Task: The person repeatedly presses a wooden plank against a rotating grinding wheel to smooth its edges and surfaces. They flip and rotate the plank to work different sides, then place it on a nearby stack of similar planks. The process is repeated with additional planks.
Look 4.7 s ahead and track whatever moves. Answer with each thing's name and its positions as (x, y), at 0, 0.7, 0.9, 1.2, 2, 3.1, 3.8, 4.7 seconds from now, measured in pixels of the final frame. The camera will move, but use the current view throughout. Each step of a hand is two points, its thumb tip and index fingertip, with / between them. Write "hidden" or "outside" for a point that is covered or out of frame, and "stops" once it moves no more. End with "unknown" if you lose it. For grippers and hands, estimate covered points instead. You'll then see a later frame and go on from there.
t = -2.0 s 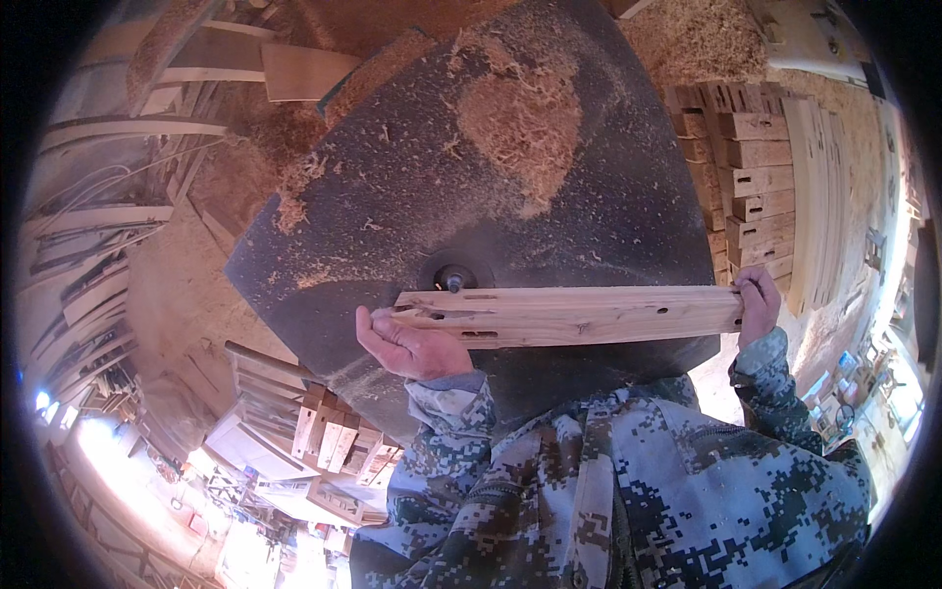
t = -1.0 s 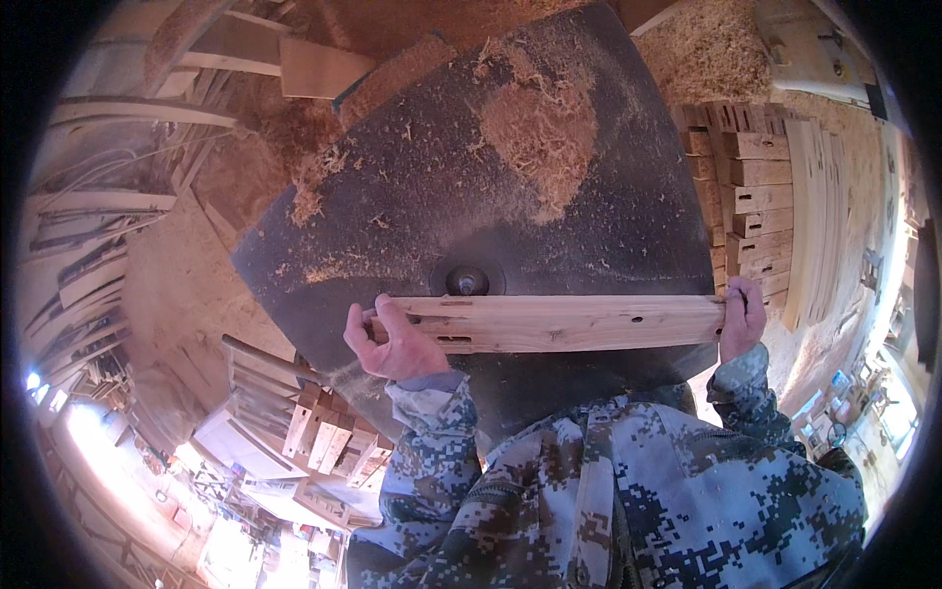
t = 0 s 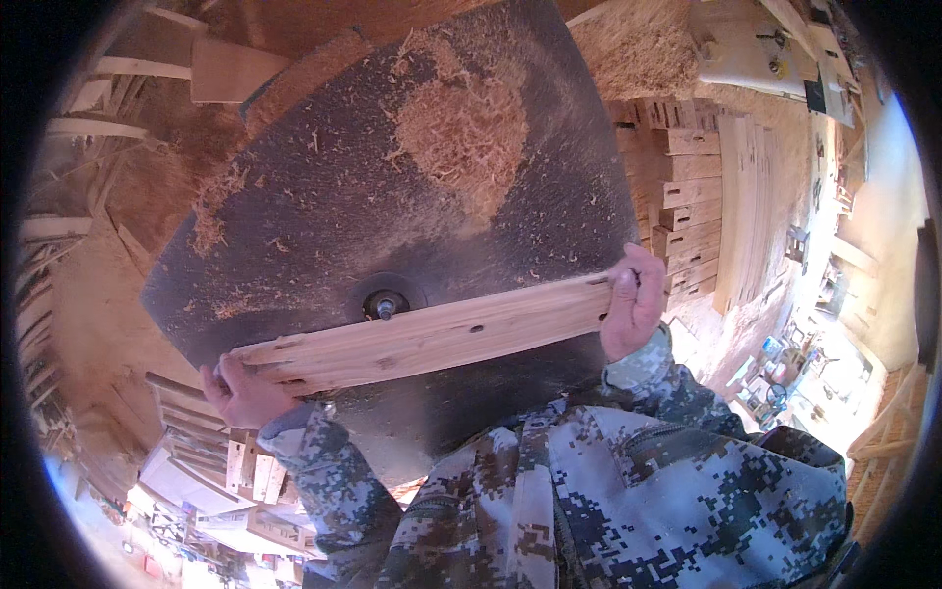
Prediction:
slotted wooden plank: (422, 340) (317, 391) (313, 397) (307, 401) (358, 410) (532, 389) (643, 318) (706, 212)
left hand: (220, 359)/(210, 361) (216, 428)/(218, 422) (223, 435)/(226, 428) (223, 442)/(228, 431) (251, 425)/(260, 411) (413, 463)/(435, 450) (522, 433)/(559, 411) (396, 412)/(391, 406)
right hand: (625, 273)/(625, 251) (486, 290)/(466, 252) (475, 293)/(451, 256) (459, 297)/(439, 260) (508, 273)/(498, 241) (519, 361)/(501, 336) (670, 297)/(653, 265) (675, 277)/(695, 265)

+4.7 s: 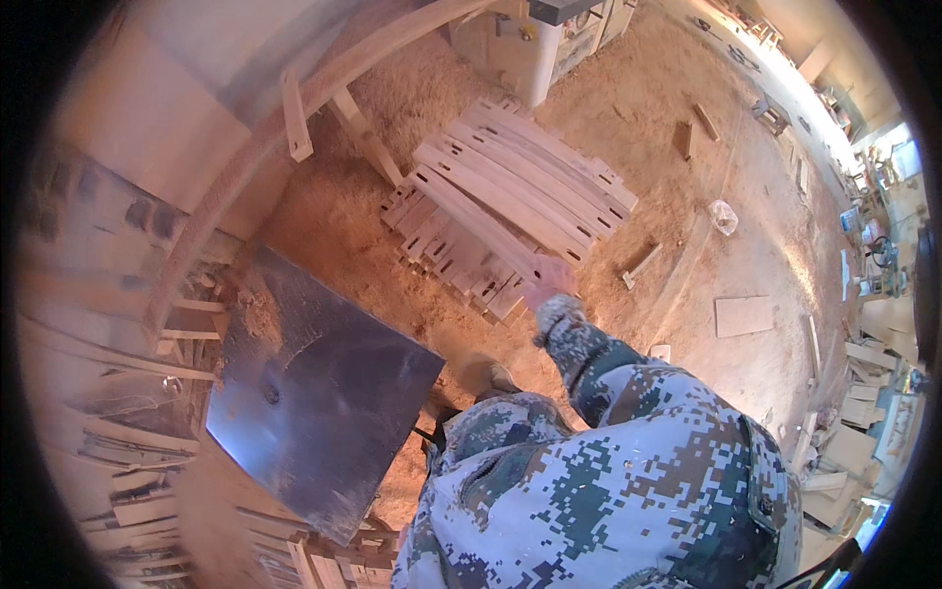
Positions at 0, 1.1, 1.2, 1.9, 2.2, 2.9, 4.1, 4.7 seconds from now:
slotted wooden plank: (474, 221) (483, 219) (481, 219) (482, 224) (489, 218) (431, 286) stops
slotted wooden plank: hidden hidden hidden hidden hidden hidden (450, 563) (475, 553)
left hand: (407, 517)/(409, 517) (420, 524)/(413, 523) (422, 524)/(416, 523) (437, 530)/(434, 529) (438, 525)/(437, 523) (411, 510)/(411, 505) (443, 556)/(454, 555) (492, 557)/(492, 549)
right hand: (532, 283)/(543, 257) (567, 268)/(563, 271) (563, 271)/(561, 269) (546, 283)/(576, 271) (557, 279)/(578, 278) outside outside outside

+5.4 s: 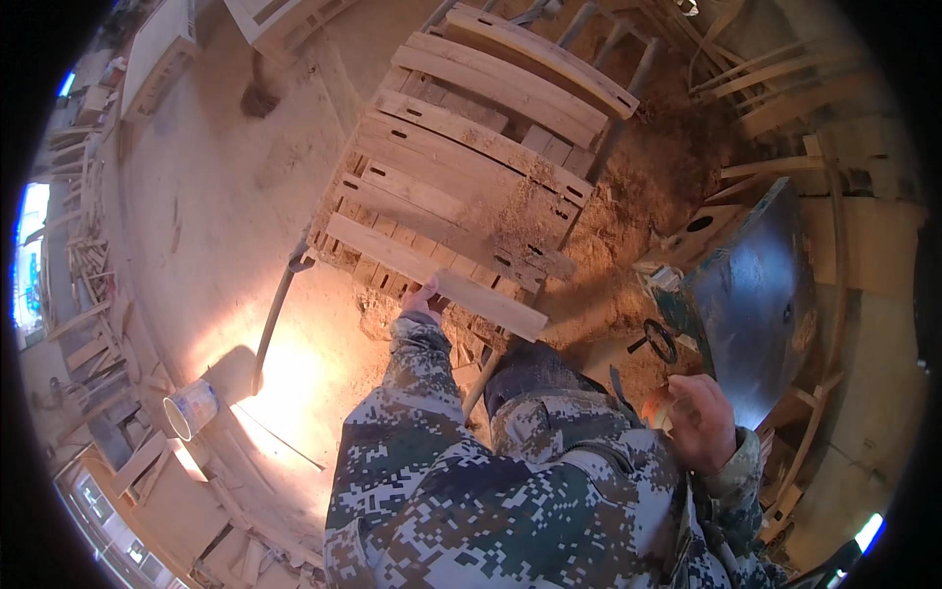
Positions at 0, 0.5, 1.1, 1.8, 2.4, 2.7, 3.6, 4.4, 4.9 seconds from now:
slotted wooden plank: (430, 275) (605, 287) (669, 301) (718, 332) (725, 311) (729, 302) (719, 301) (721, 298) (716, 293)
left hand: (433, 277)/(428, 268) (604, 338)/(632, 291) (537, 277)/(542, 257) (689, 284)/(701, 283) (744, 307)/(742, 304) (751, 300)/(747, 295) (748, 297)/(748, 292) (747, 297)/(745, 290) (740, 289)/(740, 283)
right hand: (676, 415)/(676, 383) (619, 363)/(624, 316) (659, 314)/(677, 277) (689, 375)/(719, 357) (700, 364)/(724, 344) (709, 356)/(728, 336) (693, 358)/(711, 343) (702, 353)/(720, 344) (698, 349)/(718, 337)

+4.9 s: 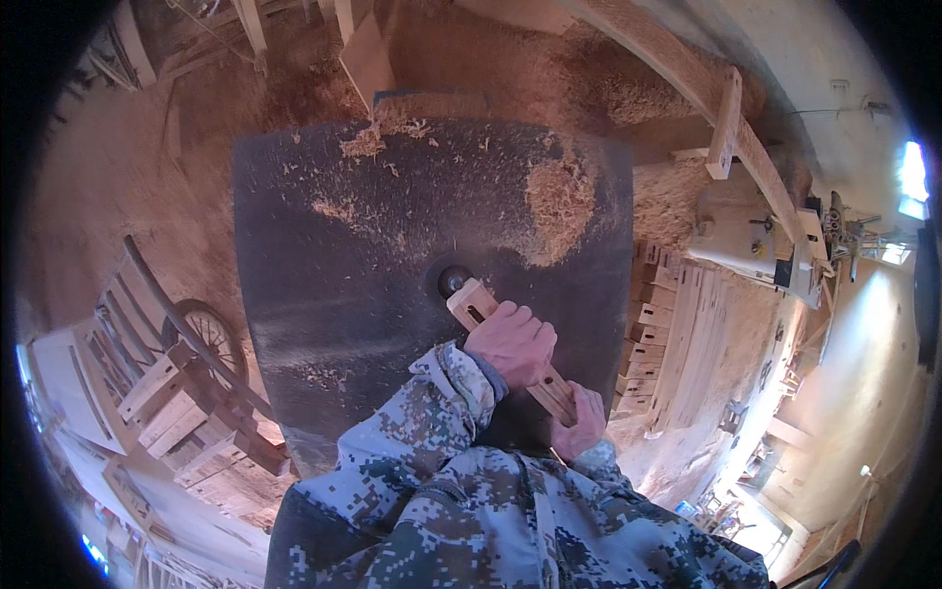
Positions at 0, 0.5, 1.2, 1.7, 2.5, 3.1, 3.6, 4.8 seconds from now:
slotted wooden plank: (524, 358) (524, 386) (493, 380) (493, 374) (484, 356) (425, 321) (375, 318) (346, 351)
left hand: (545, 345)/(538, 344) (524, 352)/(517, 352) (376, 285)/(368, 269) (374, 274)/(367, 259) (349, 249)/(339, 235) (238, 227)/(231, 215) (184, 256)/(180, 256) (164, 339)/(167, 334)
right hand: (557, 415)/(571, 382) (542, 423)/(558, 388) (574, 443)/(589, 416) (577, 441)/(594, 416) (590, 417)/(593, 403) (575, 362)/(577, 333) (539, 329)/(550, 287) (510, 308)/(511, 277)

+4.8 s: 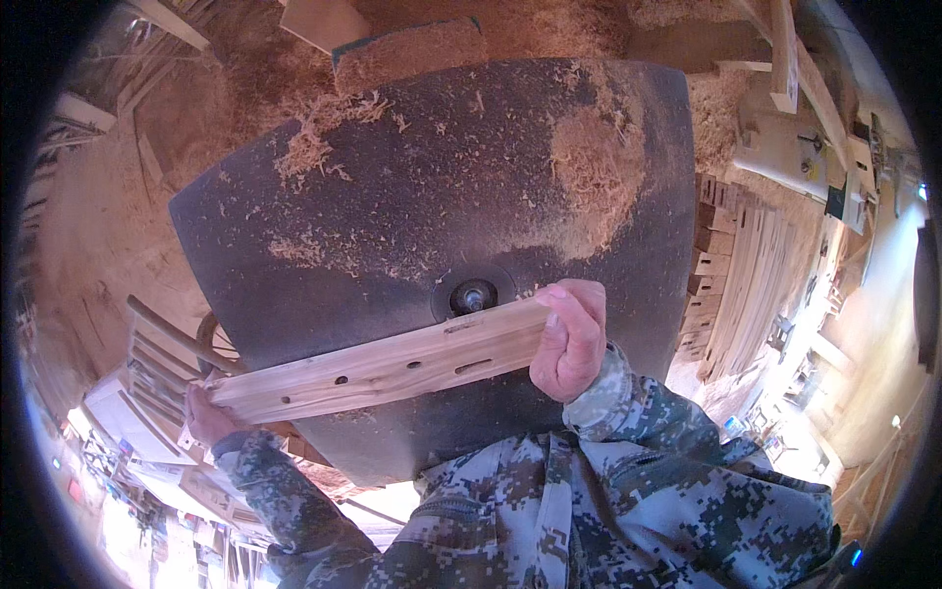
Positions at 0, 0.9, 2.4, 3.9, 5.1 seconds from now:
slotted wooden plank: (368, 374) (312, 399) (364, 367) (416, 470) (510, 384)
left hand: (192, 388)/(194, 376) (195, 416)/(199, 411) (186, 368)/(196, 363) (192, 513)/(210, 522) (377, 386)/(338, 382)
right hand: (553, 316)/(551, 291) (436, 371)/(417, 359) (571, 287)/(569, 254) (512, 392)/(510, 387) (619, 388)/(625, 371)

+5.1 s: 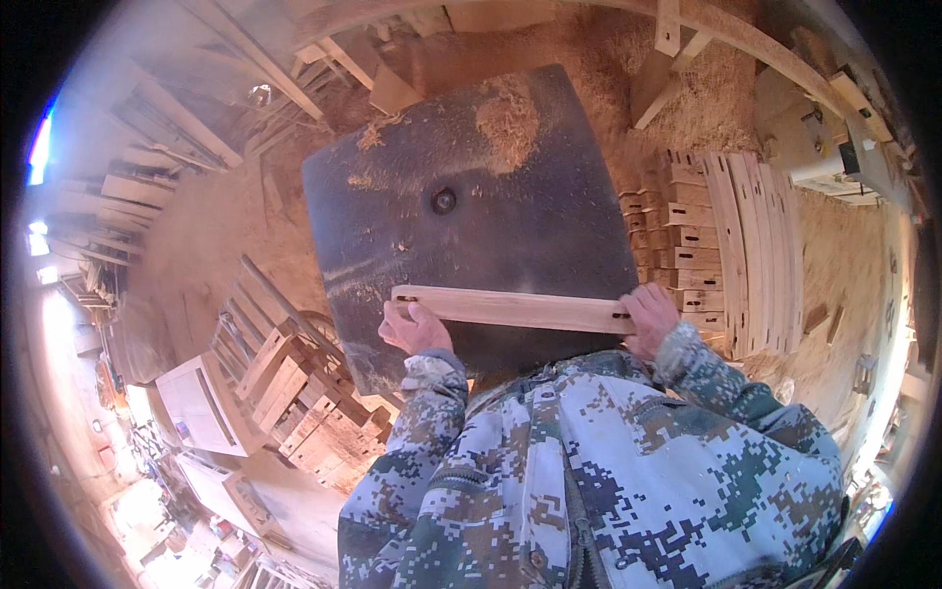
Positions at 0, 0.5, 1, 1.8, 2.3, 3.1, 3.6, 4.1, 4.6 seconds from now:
slotted wooden plank: (515, 309) (537, 300) (528, 282) (348, 242) (340, 245) (571, 299) (549, 294) (549, 257) (541, 257)
left hand: (413, 306)/(386, 301) (439, 256)/(411, 241) (420, 236)/(394, 223) (265, 236)/(278, 245) (251, 248)/(274, 225) (625, 355)/(650, 330) (537, 273)/(534, 259) (547, 226)/(534, 234) (537, 231)/(528, 232)
right hand: (629, 335)/(625, 306) (640, 377)/(645, 344) (631, 366)/(637, 326) (423, 253)/(400, 191) (465, 285)/(448, 239) (688, 339)/(680, 330) (582, 334)/(592, 293) (590, 322)/(604, 289) (584, 323)/(592, 289)

